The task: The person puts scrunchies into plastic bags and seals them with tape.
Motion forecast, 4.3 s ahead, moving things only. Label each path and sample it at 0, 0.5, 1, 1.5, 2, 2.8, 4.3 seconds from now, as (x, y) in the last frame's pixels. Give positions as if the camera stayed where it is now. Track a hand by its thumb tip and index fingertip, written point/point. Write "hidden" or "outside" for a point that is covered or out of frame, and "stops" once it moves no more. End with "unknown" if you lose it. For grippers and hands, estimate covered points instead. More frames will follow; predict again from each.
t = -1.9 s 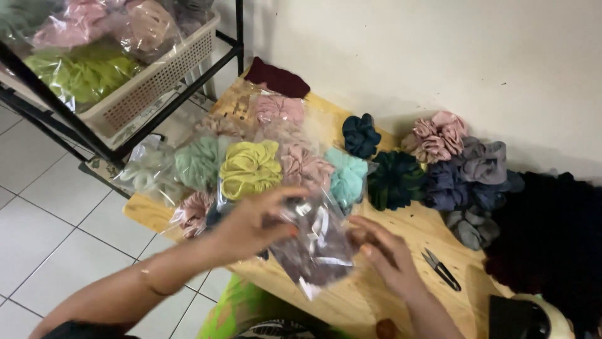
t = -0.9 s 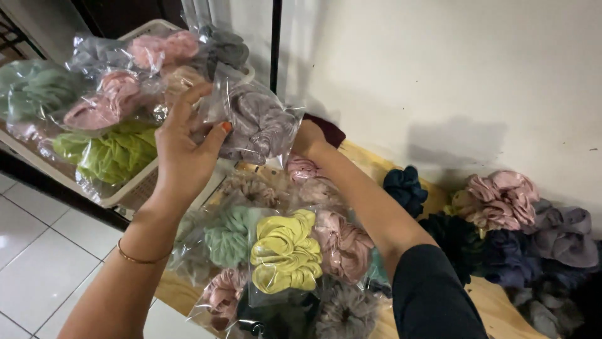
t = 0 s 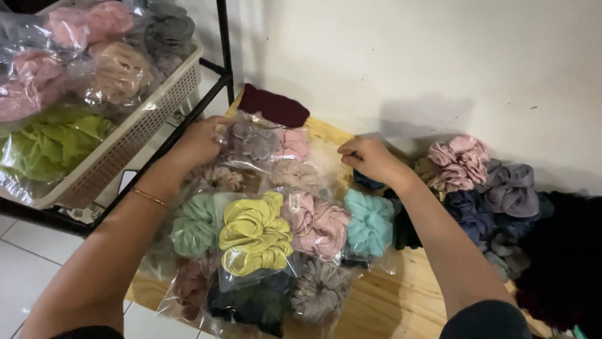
mauve scrunchie in clear plastic bag: (250, 141) (252, 145) (262, 146) (260, 151) stops
dark green and navy scrunchie: (404, 221) (404, 221) (404, 221) (404, 221) (404, 221) (396, 206) outside
pink scrunchie in clear plastic bag: (292, 144) (287, 147) (299, 149) (308, 151) stops
left hand: (222, 150)/(232, 125) (244, 159)/(257, 130) (257, 162)/(269, 142) (260, 152)/(277, 127) outside outside outside/(438, 314)
right hand: (342, 157)/(336, 149) (287, 147)/(281, 129) (305, 161)/(305, 129) (398, 176)/(397, 146) (448, 259)/(445, 240) (382, 156)/(370, 154) (471, 325)/(480, 308)

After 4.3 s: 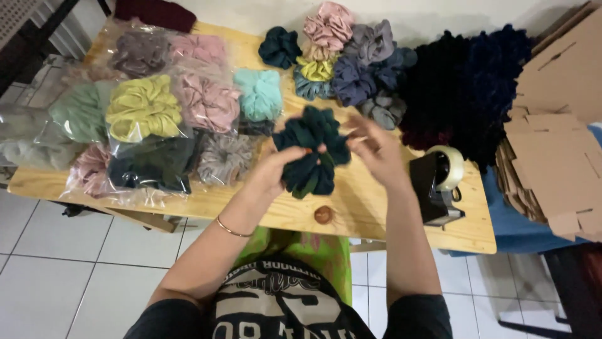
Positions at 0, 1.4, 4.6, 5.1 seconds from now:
dark green and navy scrunchie: (311, 151) (328, 122) (270, 174) (296, 131)
small black thread snips: hidden (358, 123) hidden (349, 158)
left hand: (315, 151)/(310, 134) (325, 138)/(336, 119) (282, 184)/(298, 148) (299, 154)/(314, 119)
right hand: (344, 142)/(349, 128) (358, 129)/(352, 116) unknown

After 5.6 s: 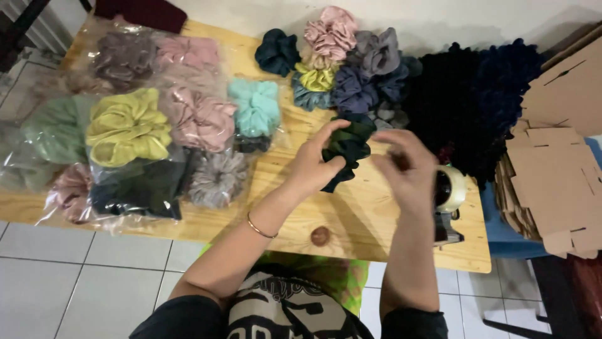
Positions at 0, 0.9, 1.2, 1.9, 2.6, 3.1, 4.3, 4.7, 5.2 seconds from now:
small black thread snips: (399, 158) (373, 152) (364, 159) (367, 172) (368, 153) (356, 162) (369, 174) (367, 166) (368, 160)
left hand: (343, 165)/(351, 123) (336, 171)/(347, 157) (336, 143)/(345, 140) (331, 159)/(333, 135) (335, 153)/(333, 130) (333, 155)/(326, 138) (335, 153)/(336, 121) (336, 156)/(337, 130) (333, 155)/(345, 146)
right hand: (370, 155)/(374, 136) (373, 153)/(358, 145) (362, 160)/(353, 144) (350, 164)/(342, 159) (370, 155)/(361, 149) (358, 164)/(343, 151) (356, 165)/(343, 159) (358, 164)/(350, 150) (369, 161)/(355, 149)

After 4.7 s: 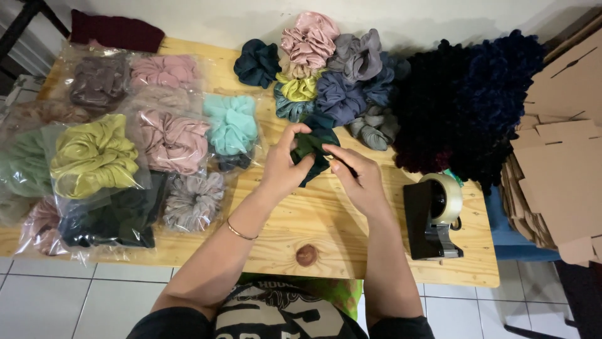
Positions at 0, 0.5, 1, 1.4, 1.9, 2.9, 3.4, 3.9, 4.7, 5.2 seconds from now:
small black thread snips: (342, 164) (342, 157) (348, 158) (354, 169) (344, 153) (331, 167) (342, 173) (337, 154) (335, 152) (344, 169)
left hand: (313, 156)/(311, 130) (311, 155)/(320, 146) (311, 154)/(307, 143) (307, 157)/(312, 124) (317, 157)/(314, 147) (318, 160)/(314, 128) (319, 159)/(313, 127) (310, 140)/(310, 124) (311, 158)/(318, 144) (301, 154)/(309, 124)
right hand: (333, 162)/(324, 149) (344, 158)/(329, 148) (348, 155)/(336, 144) (339, 163)/(327, 159) (345, 156)/(335, 146) (320, 162)/(312, 151) (330, 167)/(319, 160) (339, 155)/(327, 142) (341, 153)/(330, 140) (328, 159)/(317, 156)

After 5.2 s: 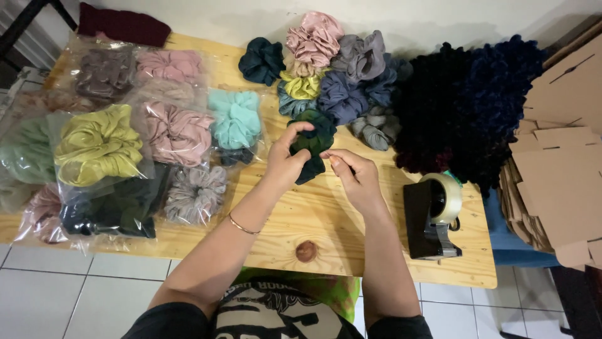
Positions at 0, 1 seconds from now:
right hand: (332, 156)/(320, 153) (339, 151)/(331, 137)

